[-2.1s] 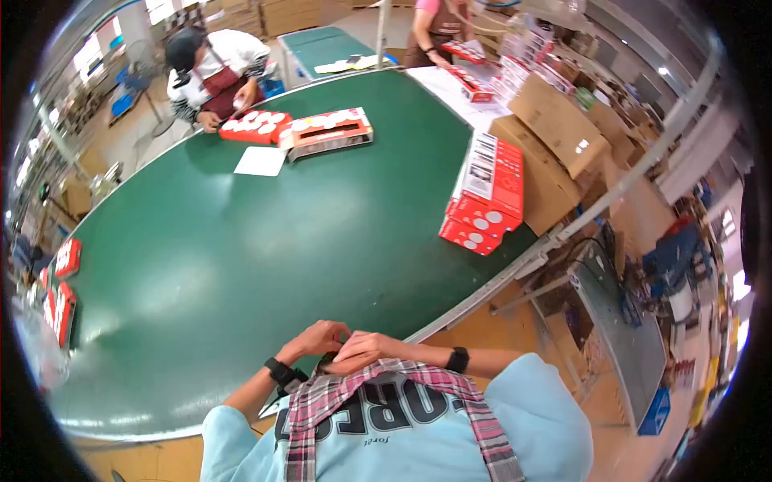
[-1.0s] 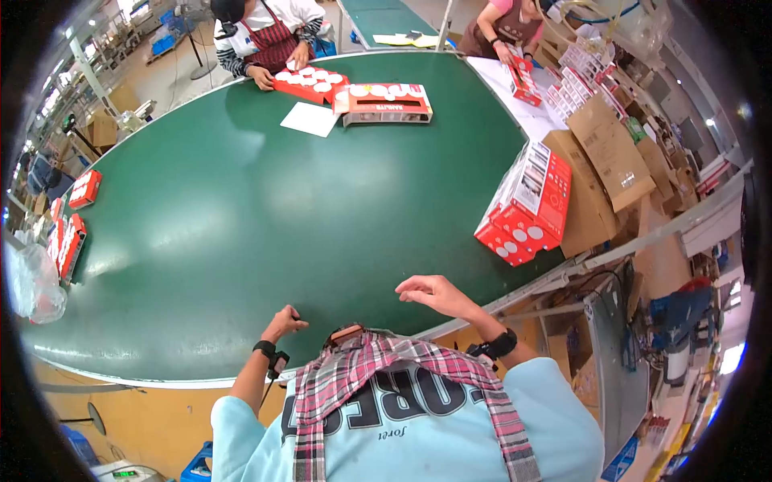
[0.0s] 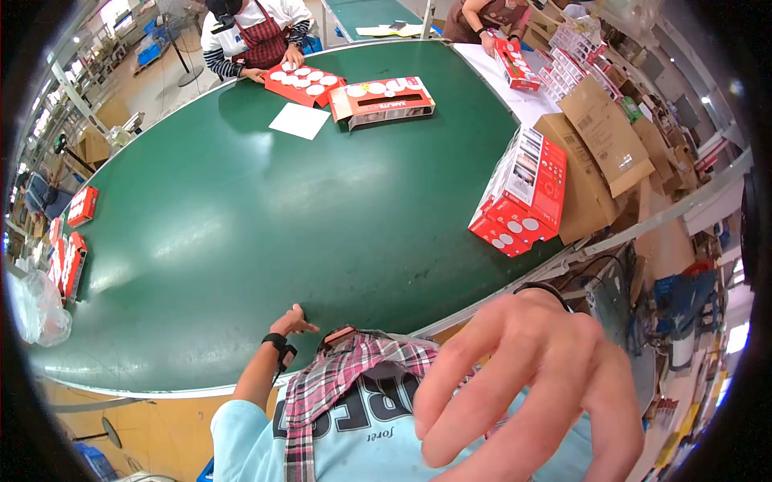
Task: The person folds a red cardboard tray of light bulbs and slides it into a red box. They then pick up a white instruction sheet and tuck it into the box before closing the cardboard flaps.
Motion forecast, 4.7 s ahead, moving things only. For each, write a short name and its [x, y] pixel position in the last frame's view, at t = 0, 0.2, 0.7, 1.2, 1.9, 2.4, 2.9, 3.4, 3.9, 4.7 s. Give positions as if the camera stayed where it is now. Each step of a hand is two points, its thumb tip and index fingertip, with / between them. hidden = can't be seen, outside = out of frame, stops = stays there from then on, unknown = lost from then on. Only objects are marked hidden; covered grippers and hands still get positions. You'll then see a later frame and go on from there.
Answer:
stack of closed red boxes: [521, 193] [521, 193] [525, 193] [525, 195] [523, 200] [526, 199] [522, 198] [493, 179] [484, 162] [492, 157]
left hand: [317, 331]/[297, 316] [318, 330]/[299, 315] [318, 333]/[298, 317] [324, 335]/[302, 321] [482, 238]/[474, 198] [497, 245]/[486, 202] [486, 249]/[484, 218] [463, 232]/[458, 204] [363, 257]/[345, 224] unknown
right hand: outside [475, 318]/[464, 320] [567, 198]/[567, 191] [572, 206]/[549, 206] [536, 240]/[534, 229] [528, 251]/[526, 244] [516, 253]/[516, 244] [495, 236]/[495, 225] [486, 217]/[488, 205] [512, 226]/[492, 232]

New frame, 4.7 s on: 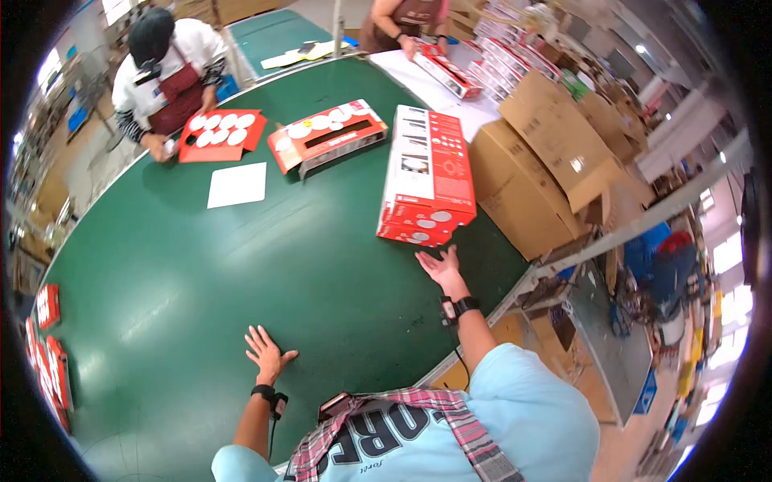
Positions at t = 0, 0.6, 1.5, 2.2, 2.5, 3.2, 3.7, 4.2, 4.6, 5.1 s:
stack of closed red boxes: [427, 176] [418, 175] [411, 173] stops
right hand: [457, 244]/[438, 251] [454, 224]/[436, 224] [396, 306]/[389, 304] [435, 347]/[428, 347] [424, 363]/[418, 364] [397, 372]/[392, 371] [387, 354]/[380, 354] [389, 376]/[383, 374] [376, 389]/[371, 388] [371, 397]/[364, 396]

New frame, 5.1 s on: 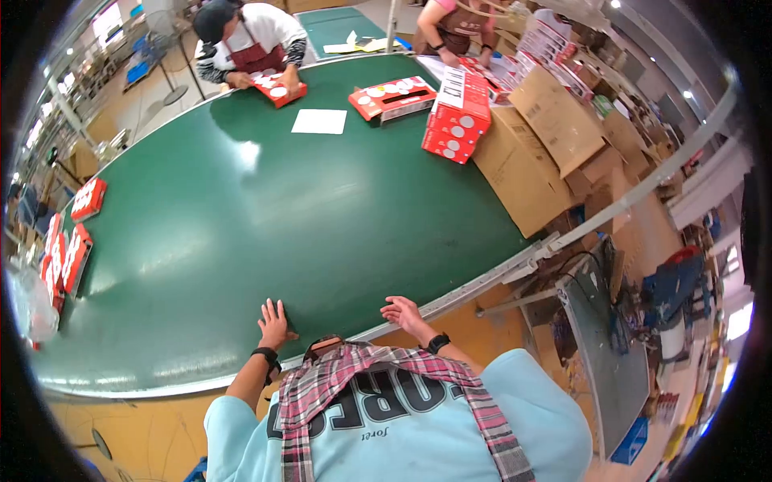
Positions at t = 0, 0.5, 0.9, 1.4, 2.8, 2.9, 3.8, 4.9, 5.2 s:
red tray of light bulbs: [76, 257] [76, 257] [76, 257] [76, 257] [72, 256] [73, 256] [86, 288] [147, 316] [146, 318]
red product box with window: hidden hidden hidden hidden hidden hidden [95, 335] [157, 366] [145, 314]
left hand: [297, 340]/[278, 301] [296, 339]/[279, 299] [289, 333]/[277, 296] [257, 328]/[237, 298] [67, 295]/[61, 292] [68, 291]/[63, 286] [97, 319]/[94, 322] [101, 288]/[104, 290] [102, 285]/[106, 291]
right hand: [395, 298]/[388, 298] [392, 297]/[385, 299] [380, 293]/[375, 297] [345, 263]/[341, 269] [144, 274]/[144, 273] [146, 274]/[146, 273] [142, 277]/[143, 277] [107, 269]/[112, 255] [111, 278]/[116, 268]

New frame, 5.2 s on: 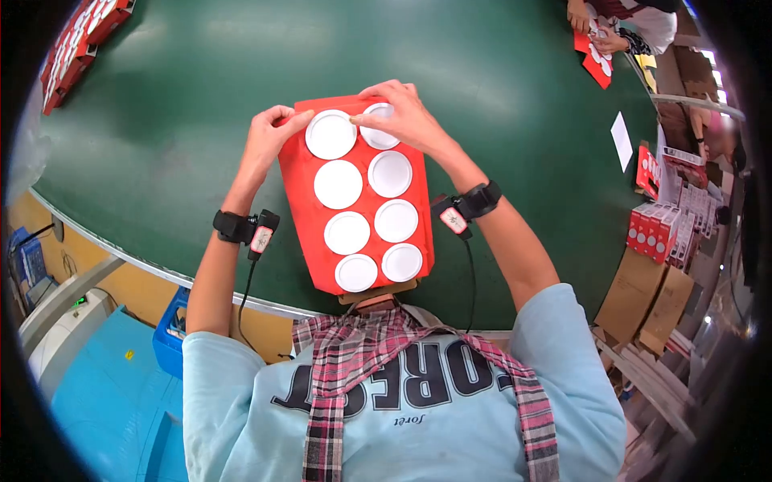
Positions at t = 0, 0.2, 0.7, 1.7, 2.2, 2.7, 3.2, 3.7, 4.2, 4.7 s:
red tray of light bulbs: [361, 195] [363, 187] [380, 188] [383, 208] [488, 215] [521, 218] [516, 216] [510, 219] [502, 220] [501, 224]
left hand: [308, 114]/[302, 121] [315, 113]/[315, 116] [322, 119]/[324, 115] [320, 212]/[314, 195] [468, 214]/[446, 182] [515, 200]/[499, 187] [525, 205]/[500, 184] [514, 209]/[490, 192] stops
right hand: [359, 122]/[367, 99] [356, 124]/[364, 99] [366, 157]/[412, 88] [438, 205]/[429, 183] [522, 237]/[521, 211] [547, 242]/[544, 228] [540, 228]/[538, 225] [525, 220]/[532, 218] [532, 213]/[536, 224] [539, 188]/[551, 199]

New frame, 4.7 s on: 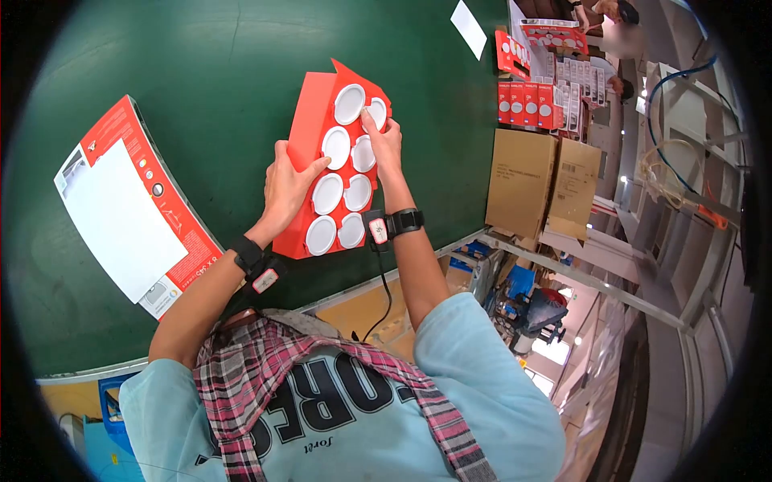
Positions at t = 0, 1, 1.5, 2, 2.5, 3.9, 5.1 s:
red tray of light bulbs: [339, 166] [336, 162] [350, 162] [350, 162] [350, 162] [359, 172] [353, 180]
red product box with window: [136, 207] [136, 207] [152, 209] [129, 211] [78, 191] [100, 101] [88, 134]
white instruction sheet: [119, 222] [119, 222] [78, 254] [84, 354] stops
left hand: [325, 159]/[294, 150] [249, 197]/[209, 144] [69, 281]/[69, 278] [120, 360]/[96, 326] [137, 280]/[113, 244] [113, 128]/[102, 153] [115, 241]/[73, 227]
right hand: [363, 114]/[387, 120] [378, 122]/[399, 111] [193, 234]/[202, 207] [172, 239]/[160, 235] [156, 201]/[154, 202] [398, 140]/[401, 141] [170, 168]/[161, 162]

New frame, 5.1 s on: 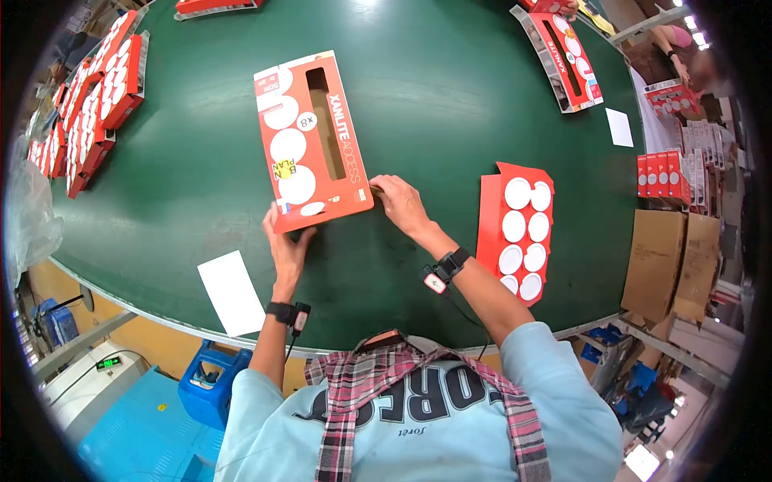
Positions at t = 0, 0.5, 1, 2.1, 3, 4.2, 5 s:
red tray of light bulbs: [521, 234] [521, 234] [511, 237] [414, 263] [420, 270] [403, 287] [347, 291]
left hand: [311, 229]/[276, 202] [262, 209]/[250, 196] [468, 246]/[461, 223] [386, 208]/[371, 197] [407, 208]/[392, 187] [359, 235]/[367, 231] [286, 265]/[291, 252]
right hand: [382, 190]/[376, 183] [390, 189]/[384, 174] [554, 220]/[551, 216] [464, 218]/[472, 207] [442, 215]/[463, 197] [450, 231]/[436, 220] [362, 220]/[356, 207]

